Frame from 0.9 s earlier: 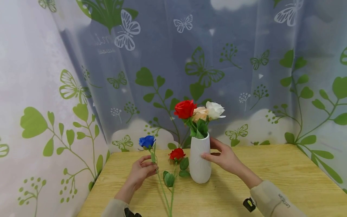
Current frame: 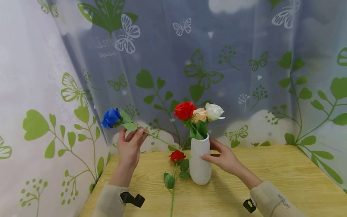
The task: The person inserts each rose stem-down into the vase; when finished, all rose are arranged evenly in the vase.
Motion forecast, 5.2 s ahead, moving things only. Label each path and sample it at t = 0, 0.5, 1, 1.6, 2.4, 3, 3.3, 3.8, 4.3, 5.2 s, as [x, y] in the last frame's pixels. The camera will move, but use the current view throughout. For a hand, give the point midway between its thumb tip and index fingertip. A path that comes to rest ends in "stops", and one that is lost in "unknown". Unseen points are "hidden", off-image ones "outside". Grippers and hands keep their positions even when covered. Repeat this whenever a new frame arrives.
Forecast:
blue rose: [112, 118] [112, 109] [118, 105] [150, 102] [165, 107] [175, 110] [172, 112] [176, 112] [178, 108] [186, 114]
left hand: [140, 125] [144, 115] [153, 112] [173, 116] [182, 123] [188, 129] [185, 128] [184, 122] [186, 121] [192, 126]

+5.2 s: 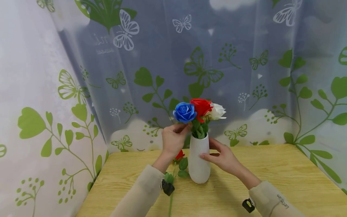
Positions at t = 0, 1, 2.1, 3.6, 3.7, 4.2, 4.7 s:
blue rose: [185, 113] [182, 119] stops
left hand: [191, 125] [191, 131] [172, 155] [174, 178] [174, 178] [174, 180] [174, 173]

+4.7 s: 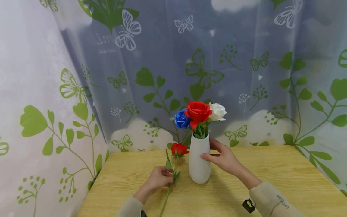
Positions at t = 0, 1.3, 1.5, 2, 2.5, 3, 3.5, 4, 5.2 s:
red rose: [179, 150] [164, 123] [158, 119] [141, 109] [105, 111] [97, 106] [98, 103] [97, 97] [148, 92]
left hand: [174, 173] [168, 149] [166, 145] [162, 139] [144, 126] [141, 117] [145, 115] [146, 111] [179, 120]

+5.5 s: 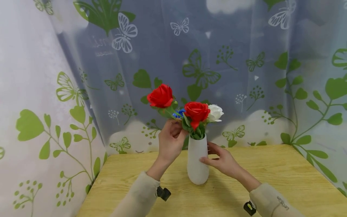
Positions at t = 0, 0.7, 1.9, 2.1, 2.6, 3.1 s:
red rose: [161, 96] [165, 95] [174, 102] [173, 103] [172, 101] [175, 107]
left hand: [185, 125] [187, 124] [181, 122] [182, 119] [183, 117] [185, 119]
right hand: [202, 147] [198, 141] stops

